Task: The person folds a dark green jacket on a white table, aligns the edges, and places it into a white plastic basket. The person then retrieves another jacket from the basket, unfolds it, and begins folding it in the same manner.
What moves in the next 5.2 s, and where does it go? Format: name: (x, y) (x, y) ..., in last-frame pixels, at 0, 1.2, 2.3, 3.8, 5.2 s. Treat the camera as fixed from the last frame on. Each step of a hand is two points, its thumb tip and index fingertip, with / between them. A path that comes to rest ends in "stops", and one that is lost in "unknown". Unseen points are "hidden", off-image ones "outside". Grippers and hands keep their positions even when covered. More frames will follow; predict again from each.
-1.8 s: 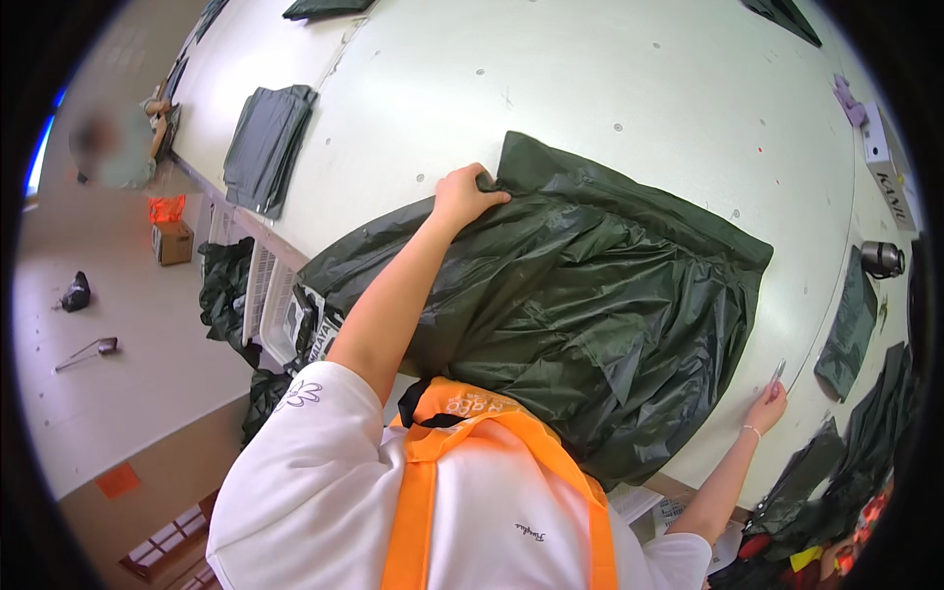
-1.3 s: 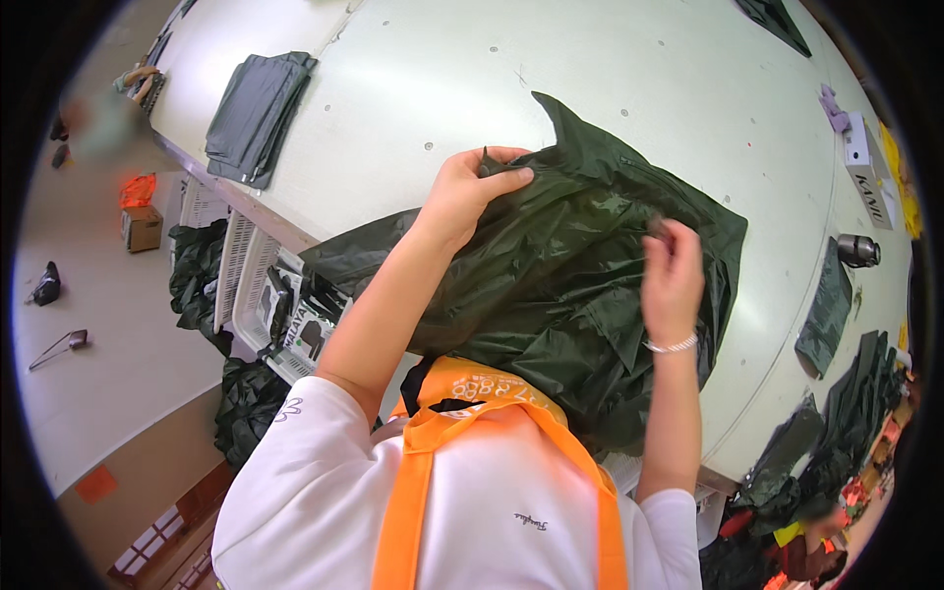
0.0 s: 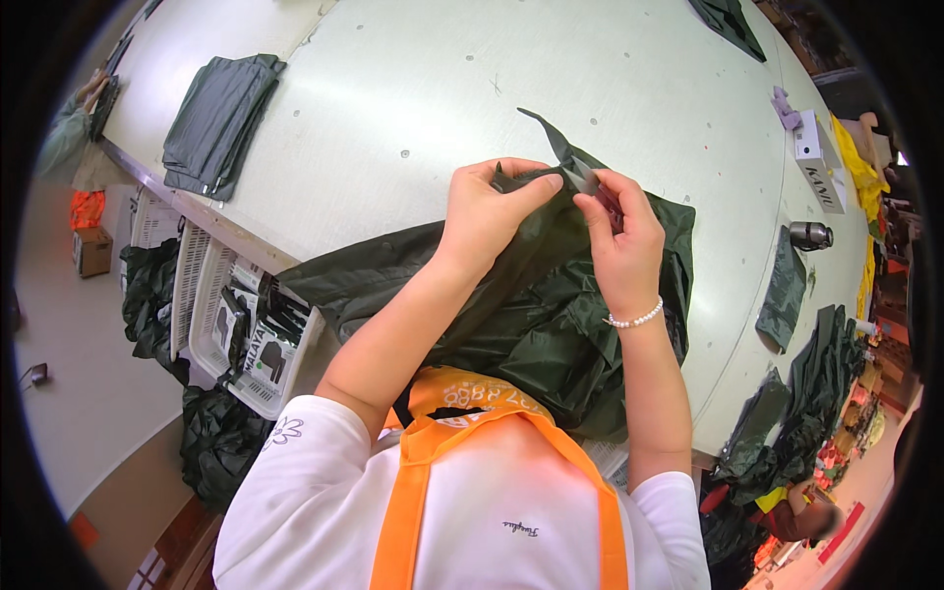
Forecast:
dark green jacket: (538, 302) (556, 300) (575, 281) (569, 442) (577, 481)
small pink thread snips: (590, 186) (632, 211) (693, 253) (725, 338) (725, 338)
left hand: (552, 184)/(548, 178) (548, 202)/(549, 204) (639, 205)/(640, 191) (616, 542)/(600, 534) unknown
right hand: (579, 199)/(596, 179) (618, 223)/(638, 205) (679, 257)/(686, 254) (616, 397)/(653, 372) unknown

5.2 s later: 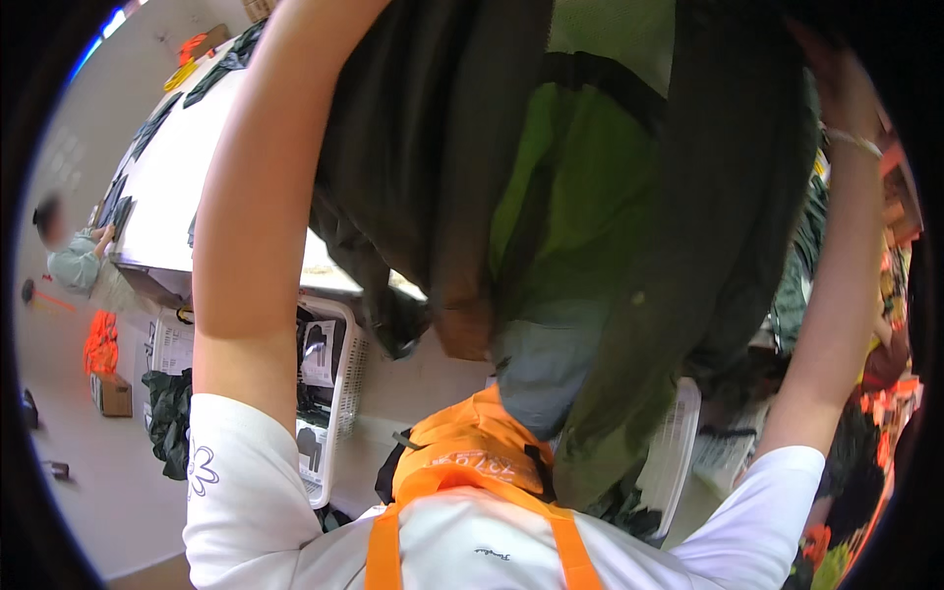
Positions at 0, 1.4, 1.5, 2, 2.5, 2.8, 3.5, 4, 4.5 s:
dark green jacket: (568, 221) (486, 180) (486, 180) (512, 183) (535, 183) (541, 187) (568, 185) (571, 176) (567, 177)
small pink thread snips: (690, 217) (690, 217) (690, 217) (690, 217) (689, 221) (674, 226) (678, 267) (669, 269) (662, 274)
left hand: outside (416, 232)/(415, 227) (427, 252)/(428, 248) (536, 281)/(528, 287) (568, 269)/(561, 268) (626, 304)/(610, 281) (646, 263)/(641, 257) (647, 265)/(648, 255) (643, 276)/(633, 272)

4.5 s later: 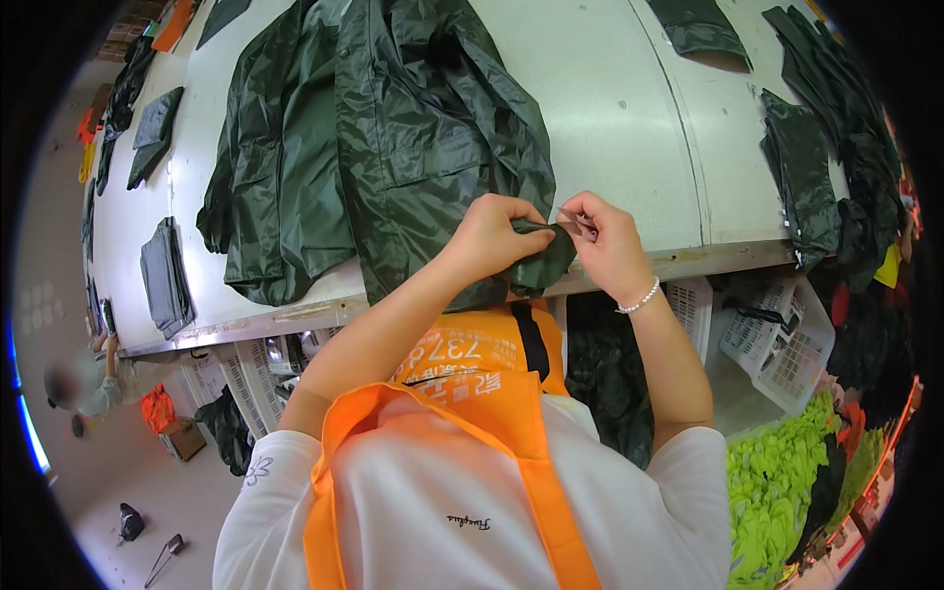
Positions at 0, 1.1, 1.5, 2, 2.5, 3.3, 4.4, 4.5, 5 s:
small pink thread snips: (580, 224) (585, 214) (584, 214) (586, 216) (607, 183) (617, 180) (658, 254) (676, 228) (582, 255)
left hand: (546, 239)/(533, 230) (555, 223)/(551, 222) (557, 225)/(553, 220) (559, 226)/(556, 218) (548, 199)/(551, 202) (550, 162)/(563, 158) (556, 237)/(540, 223) (497, 213)/(489, 204) (503, 219)/(490, 209)
right hand: (566, 220)/(569, 217) (575, 224)/(593, 210) (574, 225)/(593, 211) (574, 223)/(583, 212) (598, 199)/(602, 185) (579, 194)/(585, 185) (591, 273)/(593, 245) (620, 242)/(627, 235) (570, 259)/(582, 233)

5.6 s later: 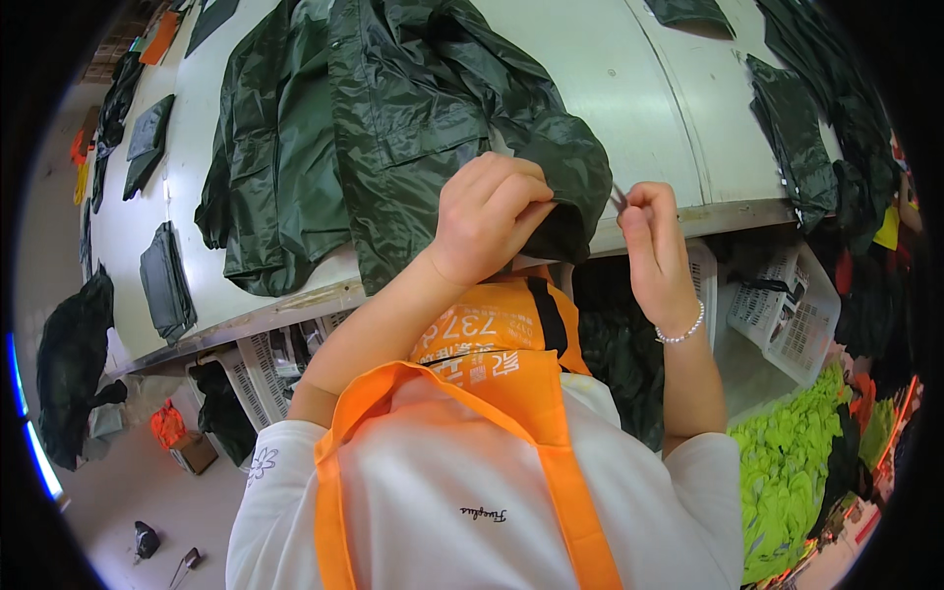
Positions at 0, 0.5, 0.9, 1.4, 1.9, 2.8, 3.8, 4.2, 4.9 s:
dark green jacket: (376, 133) (384, 130) (342, 157) (347, 178) (326, 180) (324, 166) (240, 221) (222, 221) (192, 232)
small pink thread snips: (621, 201) (611, 210) (614, 219) (549, 220) (486, 225) hidden (242, 272) (226, 238) (196, 262)
left hand: (543, 197)/(542, 192) (557, 203)/(559, 202) (575, 227)/(564, 213) (376, 282)/(379, 275) (386, 224)/(407, 234) (246, 283)/(257, 289) (235, 277)/(245, 276) (225, 284)/(234, 285) (193, 272)/(203, 265)
right hand: (620, 212)/(627, 206) (605, 215)/(619, 214) (617, 224)/(604, 200) (491, 254)/(492, 232) (459, 230)/(461, 238) (626, 138)/(650, 128) (242, 280)/(244, 267) (220, 258)/(226, 233) (194, 264)/(188, 258)

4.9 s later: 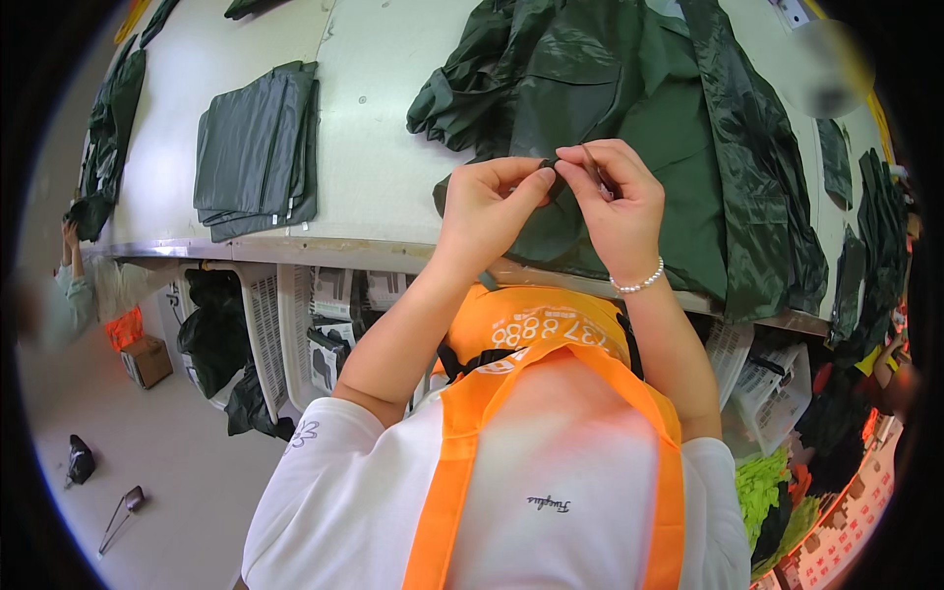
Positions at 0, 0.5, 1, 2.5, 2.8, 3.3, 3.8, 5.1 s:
dark green jacket: (634, 140) (645, 139) (649, 141) (662, 132) (668, 149) (666, 146) (663, 152) (669, 145)
small pink thread snips: (597, 174) (600, 168) (600, 168) (648, 169) (665, 199) (623, 187) hidden (629, 182)
left hand: (547, 172)/(547, 171) (549, 151)/(552, 151) (562, 161)/(567, 159) (566, 178)/(574, 147) (588, 194)/(589, 158) (590, 186)/(588, 170) (571, 152)/(568, 155) (559, 142)/(562, 151)
right hand: (569, 166)/(572, 153) (587, 180)/(605, 165) (588, 175)/(605, 165) (627, 181)/(622, 182) (634, 189)/(637, 178) (609, 182)/(613, 176) (664, 163)/(661, 161) (600, 179)/(610, 171)

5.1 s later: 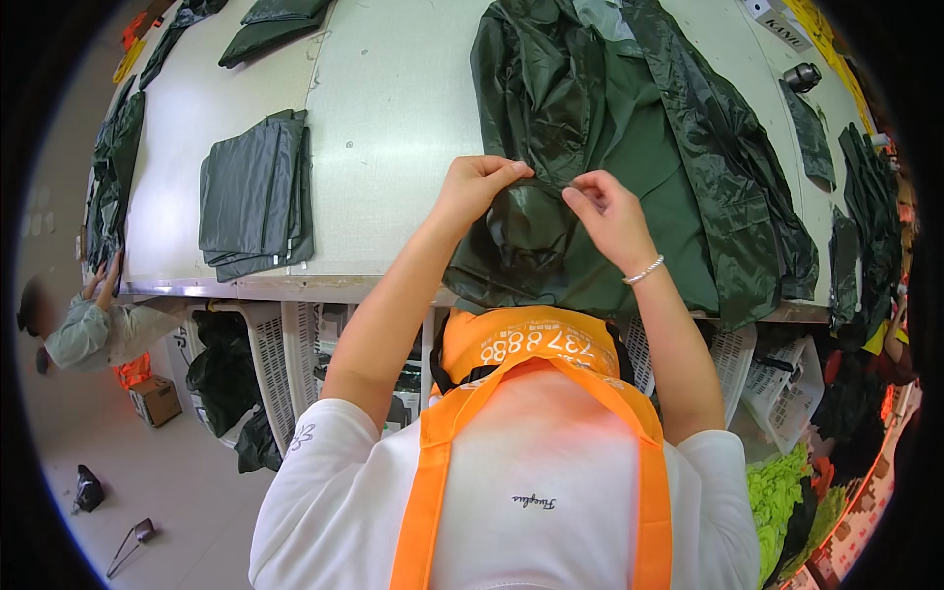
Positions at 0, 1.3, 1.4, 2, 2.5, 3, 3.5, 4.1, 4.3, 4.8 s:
dark green jacket: (627, 155) (636, 146) (638, 148) (645, 147) (648, 144) (651, 151) (640, 159) stops
small pink thread snips: (593, 196) (601, 164) (600, 171) (600, 183) (633, 179) (654, 183) (715, 294) (629, 215) (593, 188) (595, 184)
left hand: (523, 168)/(528, 176) (526, 179)/(526, 184) (530, 183)/(528, 186) (548, 181)/(545, 179) (543, 182)/(543, 180) (571, 201)/(572, 192) (523, 161)/(530, 164) (491, 196)/(489, 194) (446, 351)/(423, 356) (531, 183)/(523, 155)
right hand: (564, 197)/(575, 188) (574, 171)/(574, 177) (574, 178)/(572, 181) (572, 178)/(573, 174) (615, 171)/(617, 176) (628, 169)/(625, 178) (696, 300)/(690, 309) (553, 204)/(557, 184) (567, 190)/(582, 186) (578, 186)/(592, 184)

